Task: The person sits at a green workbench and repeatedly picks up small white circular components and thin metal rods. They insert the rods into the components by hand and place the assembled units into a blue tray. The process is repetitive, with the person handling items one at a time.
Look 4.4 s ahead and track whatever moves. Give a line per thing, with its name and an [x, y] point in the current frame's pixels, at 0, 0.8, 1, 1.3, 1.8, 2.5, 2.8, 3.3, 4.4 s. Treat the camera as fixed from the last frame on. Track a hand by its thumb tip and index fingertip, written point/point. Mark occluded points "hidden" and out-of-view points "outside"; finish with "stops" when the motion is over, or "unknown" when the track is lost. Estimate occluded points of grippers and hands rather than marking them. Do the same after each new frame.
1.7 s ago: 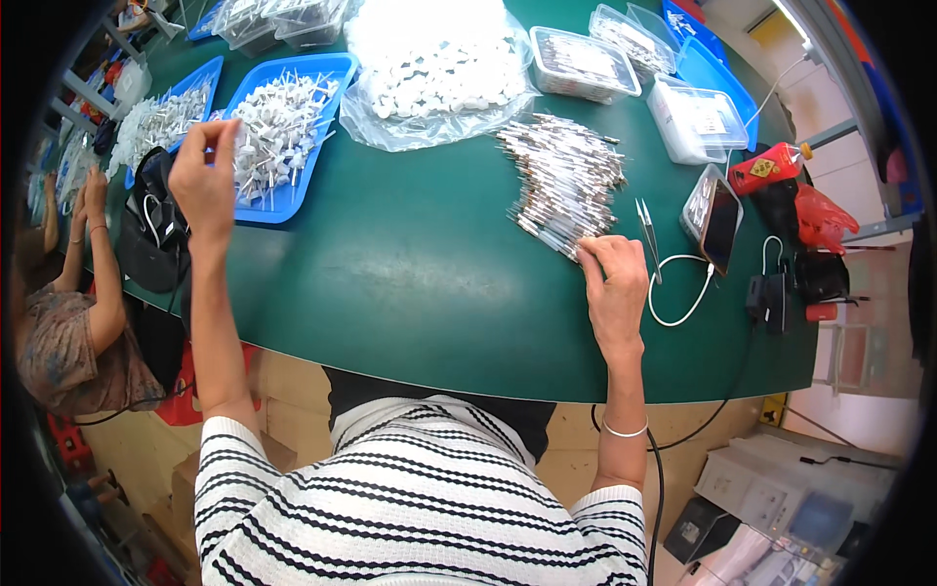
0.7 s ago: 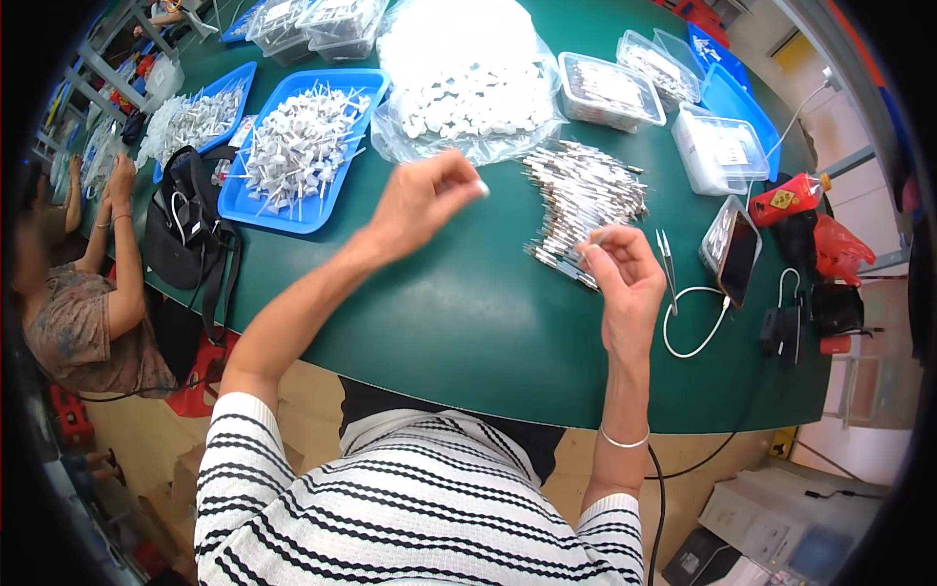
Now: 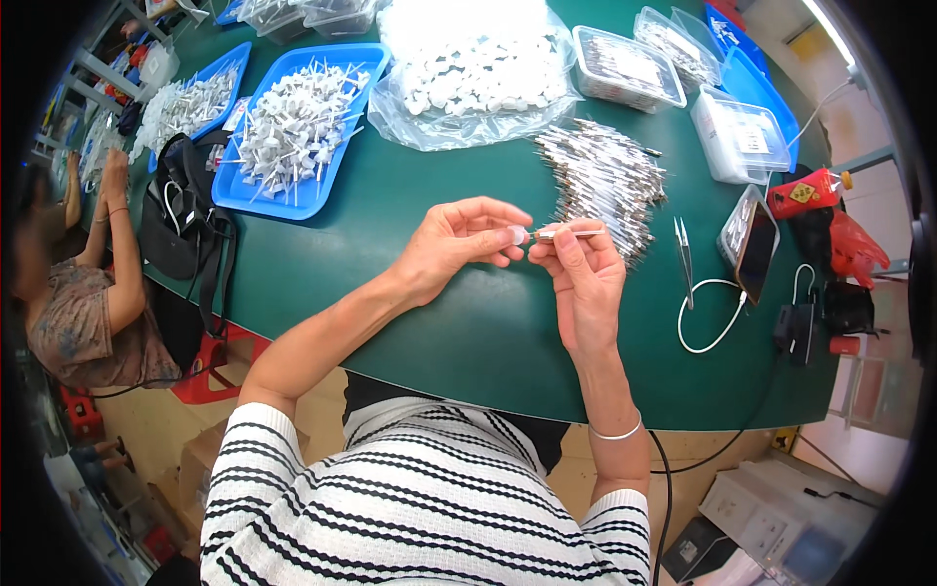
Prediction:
left hand: [512, 236]/[524, 226] [509, 248]/[507, 249] [502, 241]/[499, 241] [502, 232]/[518, 219] [502, 232]/[519, 220] [501, 231]/[519, 222] [500, 230]/[519, 224] stops
right hand: [565, 237]/[562, 230] [547, 243]/[546, 233] [547, 246]/[549, 234] [561, 243]/[562, 231] [550, 246]/[556, 231] [541, 248]/[547, 237] stops

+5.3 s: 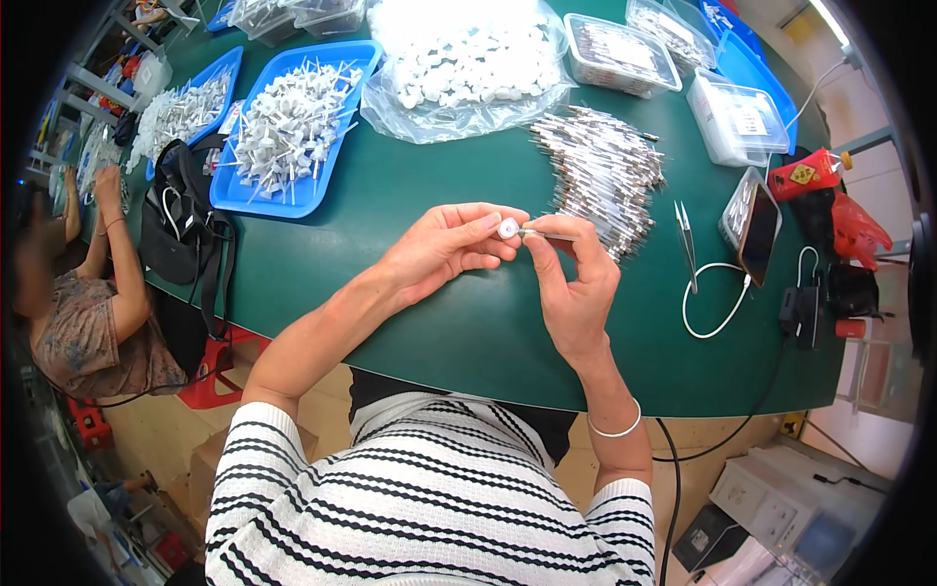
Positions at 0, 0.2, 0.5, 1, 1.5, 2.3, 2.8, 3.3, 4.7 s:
thin metal rod: [548, 234] [547, 234] [547, 234] [546, 233] [548, 233] [543, 230] [543, 232] [543, 228] [526, 244]
left hand: [495, 216]/[519, 219] [496, 215]/[517, 217] [496, 217]/[516, 216] [494, 219]/[515, 211] [494, 219]/[513, 205] [495, 214]/[514, 217] [496, 215]/[512, 217] [497, 217]/[513, 216] [501, 239]/[508, 225]
right hand: [532, 238]/[540, 225] [532, 238]/[540, 225] [532, 237]/[540, 225] [532, 237]/[541, 228] [534, 234]/[541, 223] [528, 232]/[540, 224] [525, 234]/[536, 227] [528, 228]/[531, 227] [521, 248]/[526, 244]

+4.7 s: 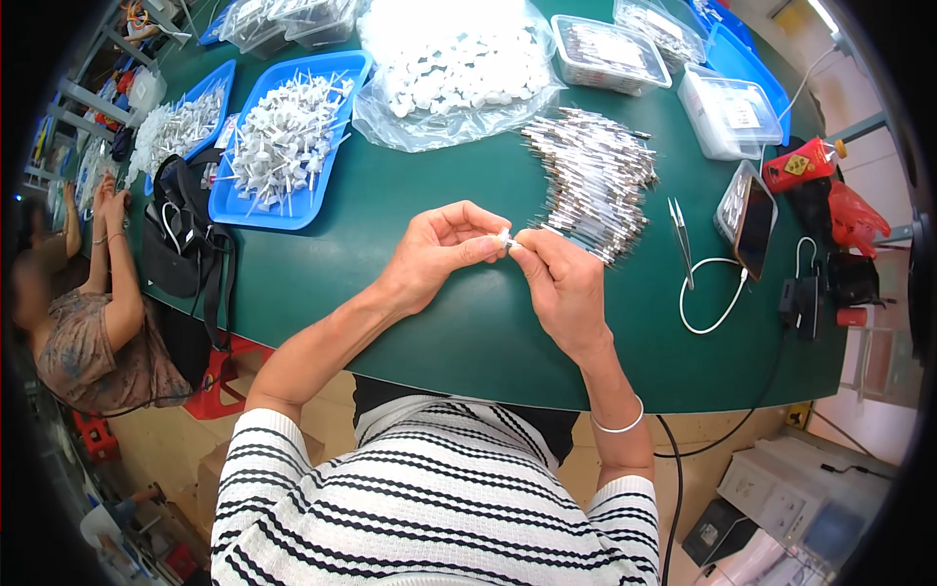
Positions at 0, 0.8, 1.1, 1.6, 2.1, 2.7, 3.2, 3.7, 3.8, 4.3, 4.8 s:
white round plastic cap: [504, 239] [511, 239] [511, 242] [513, 244] [516, 245] [513, 247] [377, 190] hidden hidden hidden hidden
thin metal rod: [520, 248] [527, 243] hidden hidden hidden [528, 251] [351, 194] hidden hidden hidden hidden
white round plastic cap: hidden hidden hidden hidden hidden hidden hidden hidden hidden [440, 99] [503, 220]
thin metal rod: hidden hidden hidden hidden hidden hidden hidden hidden hidden [546, 198] [536, 216]
left hand: [495, 243]/[502, 229] [504, 250]/[509, 223] [508, 264]/[500, 236] [494, 237]/[493, 234] [497, 247]/[494, 247] [497, 237]/[497, 247] [354, 183]/[363, 195] [296, 111]/[293, 104] [379, 120]/[379, 111] [445, 102]/[441, 90] [492, 215]/[499, 221]
right hand: [515, 251]/[520, 247] [515, 248]/[516, 240] [515, 253]/[523, 243] [516, 255]/[527, 248] [519, 254]/[528, 251] [514, 258]/[524, 255] [559, 266]/[559, 248] [552, 242]/[555, 236] [555, 240]/[557, 234] [542, 210]/[544, 206] [537, 212]/[515, 204]

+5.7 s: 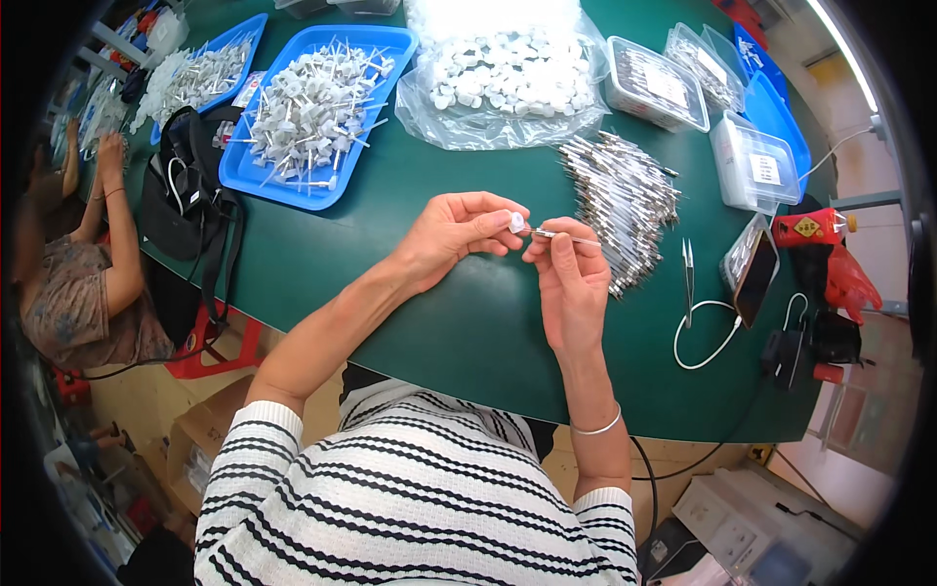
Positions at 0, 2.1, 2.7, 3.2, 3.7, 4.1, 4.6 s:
left hand: [506, 214]/[522, 213] [508, 224]/[529, 228] stops
right hand: [565, 239]/[549, 225] [548, 241]/[551, 240] stops

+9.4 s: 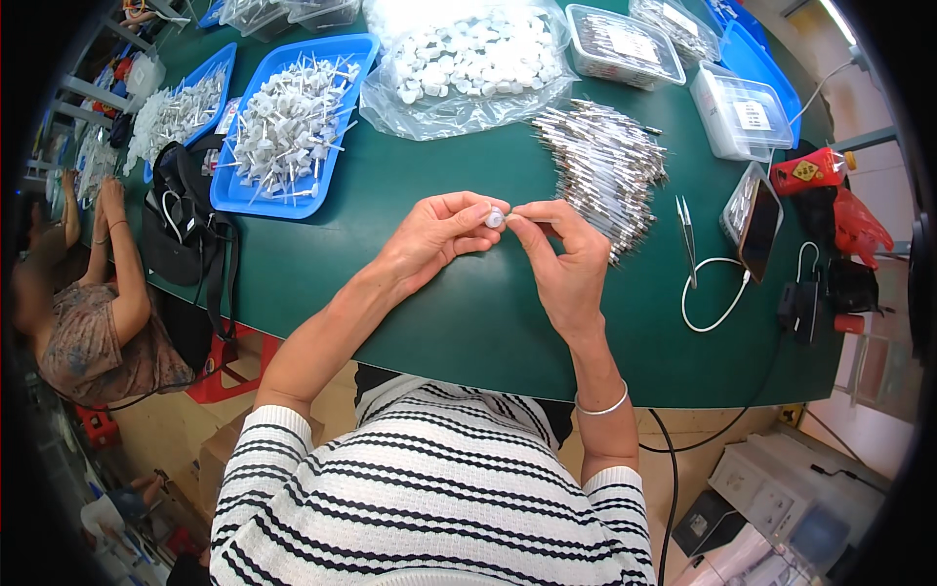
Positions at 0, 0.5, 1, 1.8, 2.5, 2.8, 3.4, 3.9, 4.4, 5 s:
thin metal rod: [531, 221] [528, 222] [531, 218] [529, 217] [532, 229] [523, 229] [511, 233] [518, 239] [520, 236] [529, 228]
left hand: [485, 205]/[502, 209] [485, 204]/[500, 207] [486, 205]/[500, 207] [485, 206]/[500, 206] [490, 214]/[500, 197] [489, 221]/[498, 200] [490, 231]/[499, 214] [489, 233]/[497, 218] [489, 232]/[495, 214] [493, 241]/[495, 212]
right hand: [514, 222]/[521, 215] [515, 223]/[520, 215] [518, 218]/[519, 214] [513, 215]/[515, 212] [516, 232]/[513, 227] [516, 230]/[520, 228] [513, 238]/[522, 237] [511, 243]/[521, 244] [508, 236]/[510, 232] [517, 231]/[525, 223]

